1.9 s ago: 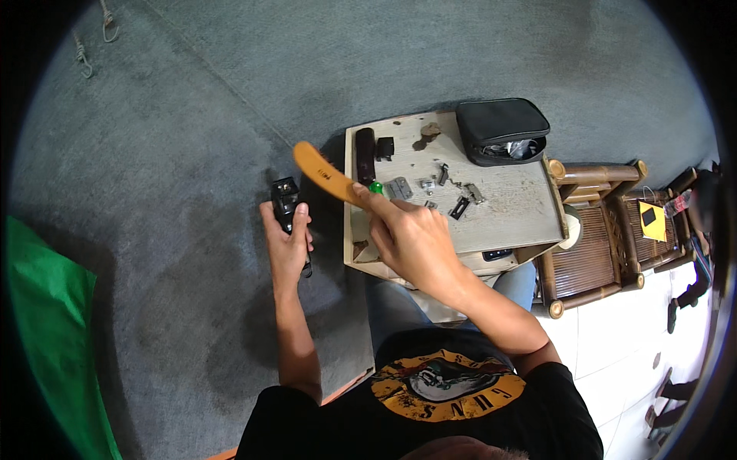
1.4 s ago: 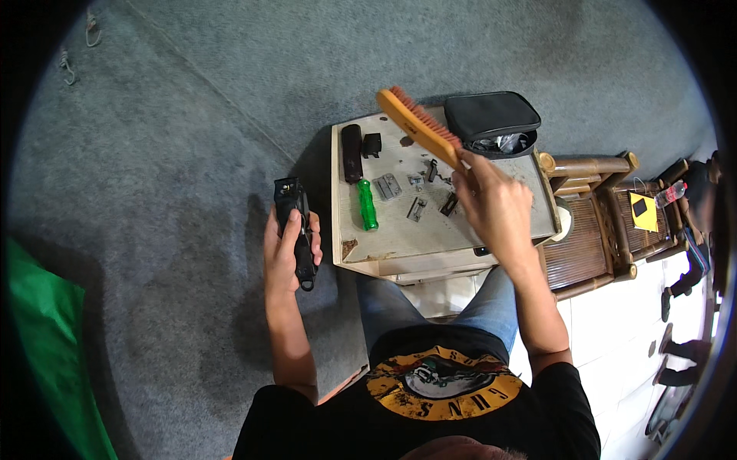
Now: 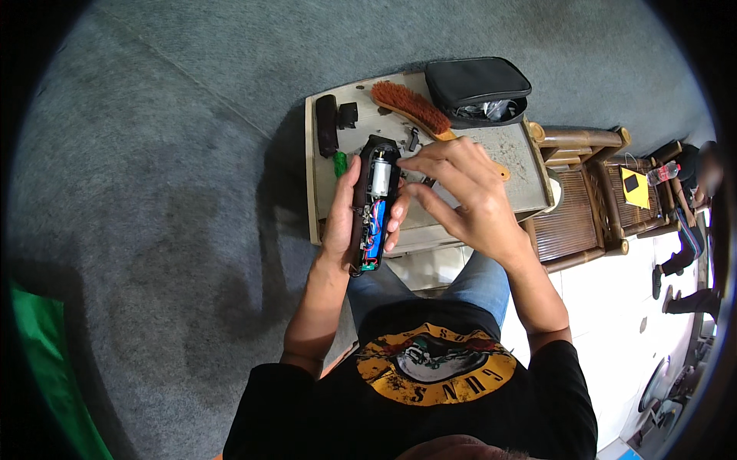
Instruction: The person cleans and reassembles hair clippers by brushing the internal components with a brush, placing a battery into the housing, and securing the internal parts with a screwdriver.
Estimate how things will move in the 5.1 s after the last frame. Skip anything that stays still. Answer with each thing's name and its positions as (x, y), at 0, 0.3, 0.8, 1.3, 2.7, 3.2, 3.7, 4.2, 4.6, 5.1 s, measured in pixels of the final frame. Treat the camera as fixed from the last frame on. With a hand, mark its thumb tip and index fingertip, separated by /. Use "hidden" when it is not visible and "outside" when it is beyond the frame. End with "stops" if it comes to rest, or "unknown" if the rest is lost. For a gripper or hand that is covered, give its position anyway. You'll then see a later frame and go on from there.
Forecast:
black hair clipper body: (373, 205) (376, 208) (378, 205) (376, 197) (372, 195) (351, 198) (288, 229) (297, 222) (332, 189) (349, 182)
green-handled screwdriver: (340, 161) (340, 161) (340, 161) (340, 161) (340, 161) (340, 161) (340, 161) (358, 163) (453, 147) (454, 163)
blue cylindrical battery: (377, 228) (382, 231) (386, 227) (383, 216) (382, 221) (364, 218) (303, 239) (313, 233) (343, 204) (357, 196)
small silver motor: (380, 177) (388, 183) (391, 176) (388, 169) (373, 167) (346, 174) (270, 205) (282, 197) (323, 166) (342, 154)
left hand: (343, 155)/(400, 182) (356, 158)/(404, 185) (361, 155)/(401, 188) (360, 147)/(396, 186) (336, 155)/(392, 171) (301, 167)/(367, 167) (241, 210)/(289, 191) (250, 201)/(300, 184) (284, 165)/(340, 147) (310, 150)/(361, 142)
right hand: (419, 188)/(411, 163) (404, 202)/(397, 170) (399, 200)/(399, 169) (397, 187)/(398, 158) (392, 204)/(393, 191) (448, 170)/(446, 162) (341, 201)/(355, 180) (365, 182)/(373, 150) (506, 148)/(481, 141) (512, 148)/(482, 145)

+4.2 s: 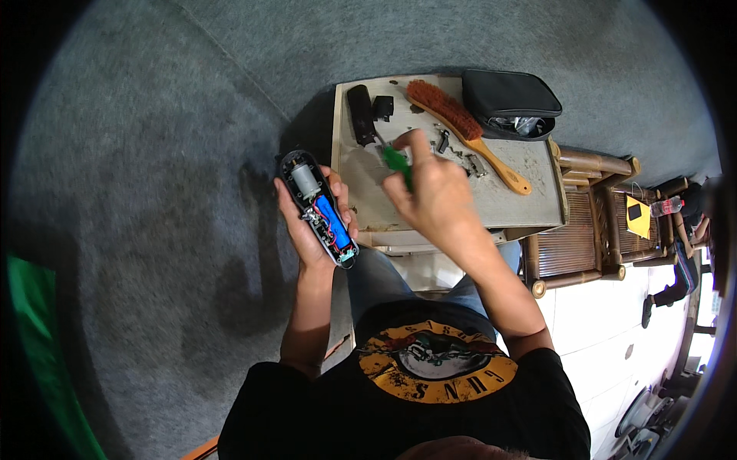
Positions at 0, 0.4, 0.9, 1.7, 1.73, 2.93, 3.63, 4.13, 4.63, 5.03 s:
black hair clipper body: (318, 208) (359, 179) (375, 174) (384, 178) (385, 179) stops
green-handled screwdriver: (391, 156) (488, 155) (487, 171) (460, 156) (461, 153) (483, 138) (453, 187) (419, 186) stops
blue cylindrical battery: (333, 222) (368, 196) (382, 189) (388, 197) (388, 198) (392, 201) (390, 199) (389, 208) stops
small silver motor: (305, 181) (353, 154) (373, 145) (386, 152) (386, 152) (395, 157) (388, 154) (391, 150) stops
left hand: (271, 181)/(326, 170) (313, 148)/(371, 138) (342, 136)/(392, 136) (360, 141)/(401, 146) (362, 141)/(402, 146) (380, 140)/(408, 158) (371, 143)/(405, 153) (371, 138)/(407, 151) (379, 137)/(405, 160) (375, 137)/(407, 162)
right hand: (394, 176)/(405, 146) (536, 163)/(512, 153) (542, 164)/(513, 157) (502, 130)/(482, 139) (501, 124)/(481, 135) (463, 117)/(457, 133) (427, 185)/(436, 179) (412, 194)/(401, 169) (418, 185)/(413, 166) (419, 183)/(417, 172)

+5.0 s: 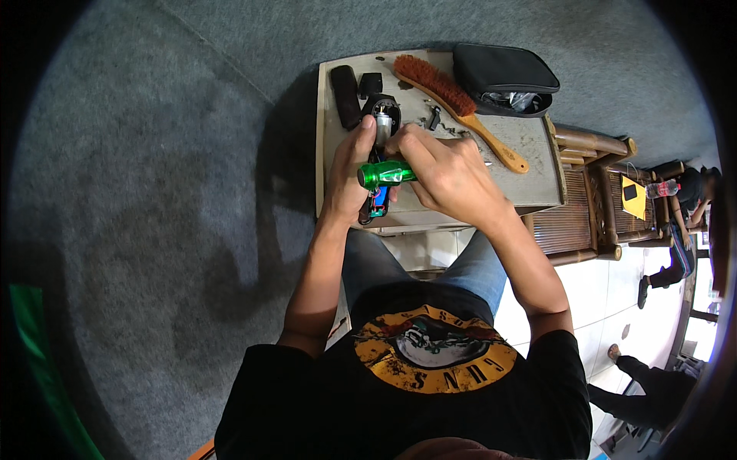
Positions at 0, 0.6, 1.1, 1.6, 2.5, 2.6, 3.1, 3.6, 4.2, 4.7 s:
black hair clipper body: (379, 160) (376, 160) (370, 155) (345, 152) (345, 157) (346, 157) (350, 160) (351, 160) (354, 161) (357, 162)
green-handled screwdriver: (410, 171) (422, 169) (431, 166) (441, 157) (414, 165) (410, 164) (403, 153) (393, 139) (386, 133) (390, 132)
blue cylindrical battery: (381, 193) (384, 189) (406, 188) (406, 191) (405, 195) (399, 192) stops
small silver motor: (383, 128) (375, 129) (365, 122) (336, 122) (333, 126) (334, 127) (340, 129) (340, 128) hidden hidden
left hand: (361, 116)/(397, 142) (355, 117)/(391, 129) (339, 111)/(378, 117) (324, 117)/(347, 122) (308, 126)/(348, 122) (311, 125)/(333, 113) (316, 120)/(330, 113) (318, 119)/(334, 111) (326, 118)/(343, 109) (331, 116)/(348, 110)
right hand: (410, 163)/(407, 152) (398, 177)/(407, 155) (400, 170)/(419, 153) (420, 162)/(433, 151) (397, 169)/(409, 154) (397, 169)/(409, 155) (391, 160)/(407, 147) (380, 150)/(380, 120) (377, 147)/(359, 112) (380, 150)/(361, 107)

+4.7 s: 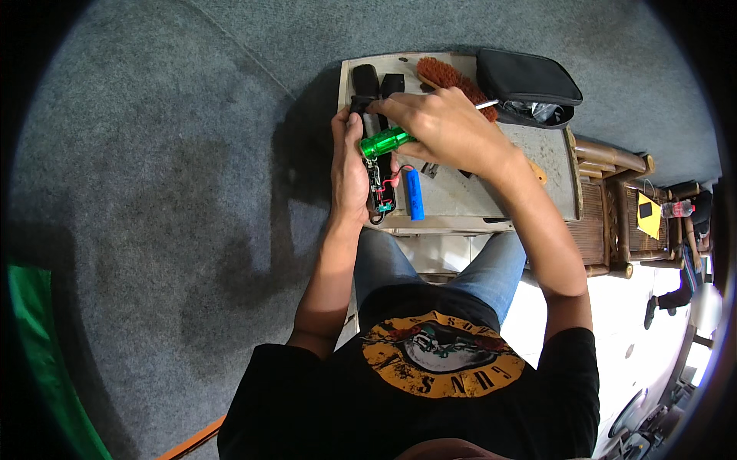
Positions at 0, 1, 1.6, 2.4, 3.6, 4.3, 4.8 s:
black hair clipper body: (375, 162) (378, 159) (376, 160) (378, 159) (364, 159) stops
green-handled screwdriver: (410, 133) (417, 143) (425, 142) (420, 142) (416, 152) stops
blue cylindrical battery: (415, 194) (415, 200) (413, 202) (413, 202) (406, 194) stops
left hand: (351, 114)/(369, 108) (357, 115)/(372, 112) (356, 115)/(373, 111) (355, 115)/(371, 112) (325, 135)/(349, 115) (326, 136)/(353, 115) (322, 137)/(353, 122)
right hand: (399, 151)/(382, 107) (405, 152)/(386, 106) (412, 162)/(392, 110) (408, 160)/(385, 115) (410, 146)/(371, 113) (410, 146)/(375, 118) (404, 155)/(379, 115)

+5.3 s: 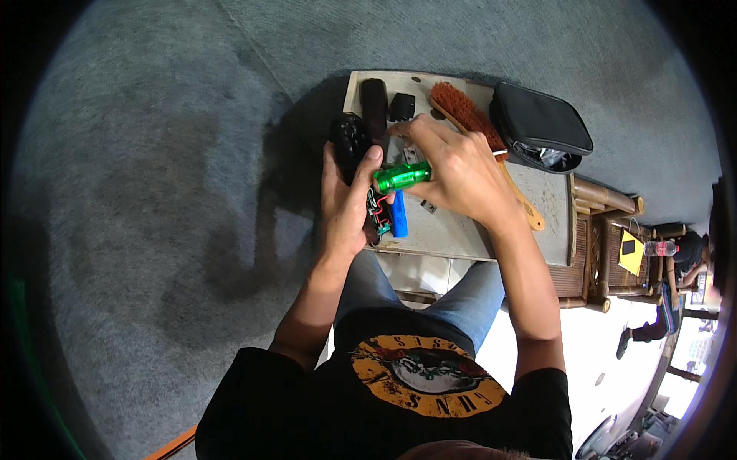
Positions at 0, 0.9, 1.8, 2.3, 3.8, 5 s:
wooden brush with reddish bristles: (493, 153) (493, 153) (488, 160) (485, 157) (425, 130) (441, 102)
green-handled screwdriver: (426, 171) (562, 185) (540, 204) stops
small silver motor: (385, 157) (389, 154) (386, 151) (391, 152) hidden (375, 142)
left hand: (374, 147)/(366, 139) (384, 152)/(376, 137) (377, 151)/(371, 137) (385, 153)/(375, 140) (378, 149)/(354, 135) (380, 150)/(350, 136)
right hand: (404, 183)/(402, 132) (537, 183)/(551, 165) (514, 207)/(517, 193) (509, 200)/(515, 183) (461, 128)/(460, 117) (472, 112)/(475, 101)

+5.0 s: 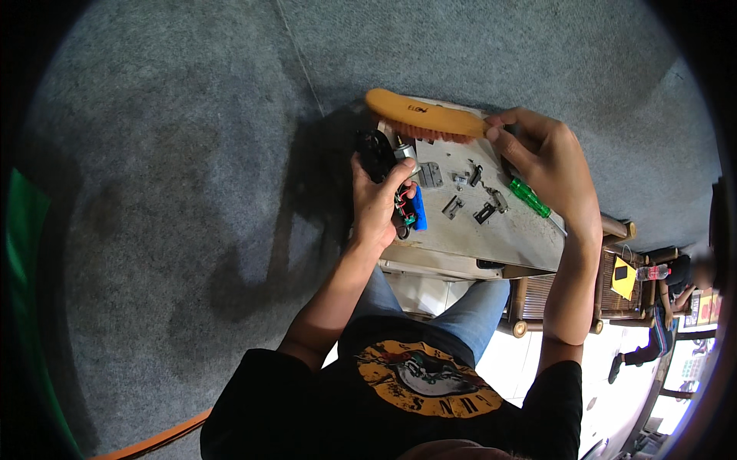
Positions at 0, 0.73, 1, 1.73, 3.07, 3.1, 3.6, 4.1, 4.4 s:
wooden brush with reddish bristles: (466, 125) (429, 188) (424, 178) (418, 169) (573, 155) (578, 154) (549, 141) stops
right hand: (492, 134)/(493, 126) (466, 229)/(465, 201) (448, 220)/(447, 187) (455, 175)/(442, 149) (571, 196)/(582, 180) (577, 195)/(588, 181) (574, 174)/(567, 152) (519, 170)/(524, 155) (428, 185)/(427, 156)

